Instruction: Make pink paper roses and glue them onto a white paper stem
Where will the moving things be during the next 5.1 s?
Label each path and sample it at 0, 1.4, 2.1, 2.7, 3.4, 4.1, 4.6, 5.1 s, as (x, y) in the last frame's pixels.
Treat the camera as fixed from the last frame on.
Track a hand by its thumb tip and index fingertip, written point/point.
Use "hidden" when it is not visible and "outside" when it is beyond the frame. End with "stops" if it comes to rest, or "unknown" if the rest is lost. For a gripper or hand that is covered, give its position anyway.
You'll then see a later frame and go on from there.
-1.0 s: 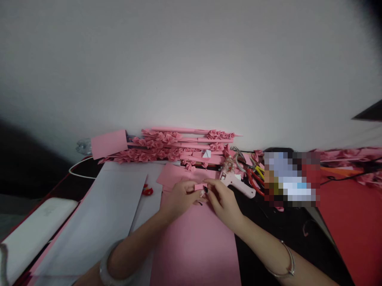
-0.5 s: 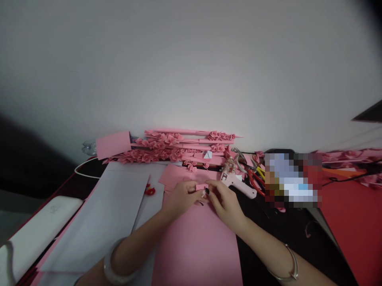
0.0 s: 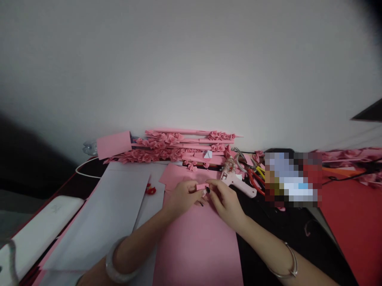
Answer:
right hand: (212, 190)/(205, 184) (289, 200)/(295, 184) (291, 199)/(297, 182) (292, 193)/(299, 178) (291, 186)/(300, 170) (285, 179)/(298, 163) (283, 175)/(297, 158) (281, 172)/(293, 157)

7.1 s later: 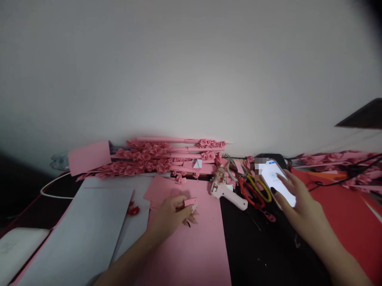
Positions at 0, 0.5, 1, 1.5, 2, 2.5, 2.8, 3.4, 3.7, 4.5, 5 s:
small folded pink paper: (190, 203) (191, 203) (196, 213) (196, 217) (199, 212) (198, 207) (198, 206) (198, 207) (198, 205) (198, 208) (197, 212)
left hand: (195, 205)/(193, 210) (194, 206)/(190, 211) (195, 218)/(195, 224) (195, 222)/(195, 230) (199, 217)/(200, 220) (196, 208)/(195, 210) (196, 207)/(196, 213) (196, 209)/(202, 211) (196, 209)/(202, 207) (199, 212)/(200, 215) (200, 224)/(200, 223)
right hand: (274, 191)/(282, 171) (200, 212)/(195, 202) (199, 214)/(201, 218) (200, 218)/(205, 230) (202, 211)/(210, 222) (206, 203)/(206, 212) (206, 203)/(205, 211) (205, 207)/(204, 204) (205, 208)/(205, 202) (202, 210)/(200, 209) (198, 214)/(200, 218)

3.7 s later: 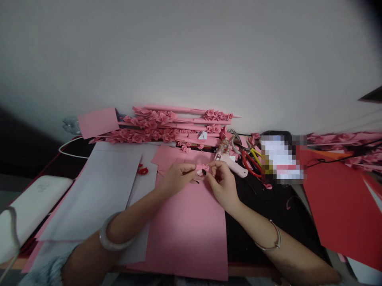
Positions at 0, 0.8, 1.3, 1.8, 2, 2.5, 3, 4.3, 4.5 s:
left hand: (200, 173)/(206, 172) (203, 175)/(204, 178) (203, 185)/(203, 184) (203, 185)/(203, 185) (201, 183)/(201, 182) (204, 184)/(203, 185) (205, 183)/(203, 186) (207, 175)/(204, 178) (207, 177)/(205, 178)
right hand: (209, 173)/(209, 167) (206, 173)/(204, 172) (202, 176)/(204, 178) (203, 177)/(203, 180) (202, 177)/(202, 178) (202, 176)/(202, 179) (204, 175)/(205, 182) (214, 174)/(200, 174) (217, 174)/(201, 174)

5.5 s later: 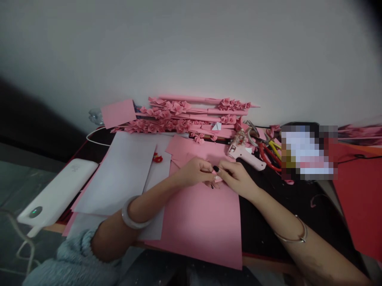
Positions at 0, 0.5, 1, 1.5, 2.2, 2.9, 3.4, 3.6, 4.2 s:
small folded pink paper: (216, 173) (216, 174) (218, 163) (221, 158) (221, 154) (215, 157) stops
left hand: (223, 179)/(218, 181) (221, 180)/(220, 182) (223, 165)/(220, 167) (219, 167)/(226, 162) (217, 164)/(219, 146) (215, 158)/(217, 160) (216, 158)/(216, 163) stops
right hand: (215, 168)/(224, 178) (217, 170)/(224, 179) (228, 160)/(226, 160) (224, 160)/(231, 158) (228, 158)/(224, 161) (226, 162)/(219, 154) (225, 163)/(215, 155) (226, 163)/(216, 161) (223, 165)/(219, 166)

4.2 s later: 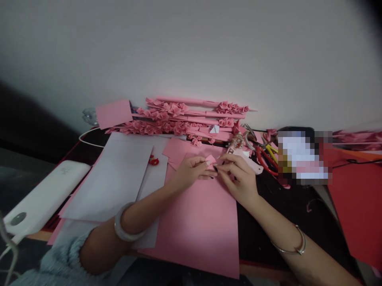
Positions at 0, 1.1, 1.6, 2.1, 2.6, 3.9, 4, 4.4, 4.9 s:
small folded pink paper: (211, 162) (208, 159) (208, 160) (213, 163) (214, 168) (216, 170) (215, 168) (213, 167) (216, 169)
left hand: (214, 161)/(212, 165) (210, 159)/(211, 162) (209, 158)/(211, 160) (215, 161)/(214, 165) (219, 174)/(214, 174) (219, 172)/(214, 180) (219, 170)/(215, 178) (217, 169)/(217, 177) (219, 173)/(220, 180)
right hand: (221, 168)/(216, 170) (218, 171)/(209, 162) (216, 171)/(208, 165) (228, 163)/(222, 154) (219, 168)/(225, 180) (228, 165)/(220, 158) (226, 168)/(216, 160) (223, 170)/(212, 159) (218, 172)/(212, 166)

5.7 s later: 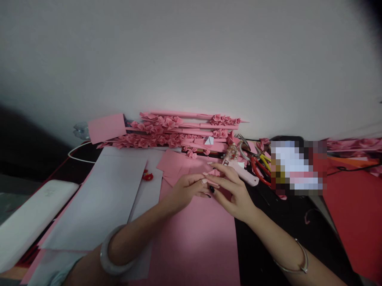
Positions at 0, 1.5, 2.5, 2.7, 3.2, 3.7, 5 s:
small folded pink paper: (209, 183) (211, 191) (212, 185) (212, 186) (207, 187) (204, 181) (207, 185)
left hand: (212, 180)/(217, 185) (207, 197)/(208, 203) (208, 185)/(208, 191) (212, 189)/(208, 192) (213, 192)/(209, 192) (210, 186)/(206, 188) (214, 189)/(213, 193)
right hand: (216, 188)/(205, 176) (213, 188)/(220, 197) (218, 180)/(223, 192) (217, 182)/(224, 193) (215, 184)/(219, 192) (216, 185)/(209, 182) (217, 188)/(207, 191)

